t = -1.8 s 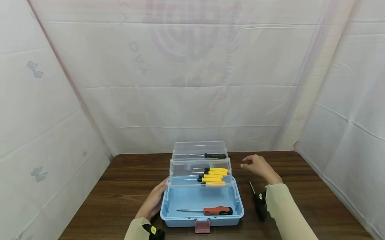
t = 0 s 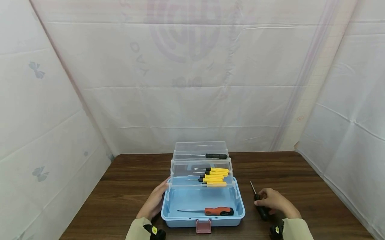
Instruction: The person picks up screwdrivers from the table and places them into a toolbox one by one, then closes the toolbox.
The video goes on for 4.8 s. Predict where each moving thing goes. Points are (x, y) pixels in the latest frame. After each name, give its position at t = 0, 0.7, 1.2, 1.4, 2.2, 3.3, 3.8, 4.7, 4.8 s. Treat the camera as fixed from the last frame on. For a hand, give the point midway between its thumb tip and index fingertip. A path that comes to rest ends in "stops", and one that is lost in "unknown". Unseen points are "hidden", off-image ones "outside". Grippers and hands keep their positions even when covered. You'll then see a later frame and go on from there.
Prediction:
black-handled screwdriver: (259, 202) (258, 201) (259, 201) (259, 201) (258, 198) (256, 182) (254, 175) (247, 166) (246, 165)
right hand: (253, 200) (253, 201) (254, 202) (254, 202) (254, 199) (252, 184) (249, 177) (242, 168) (241, 167)

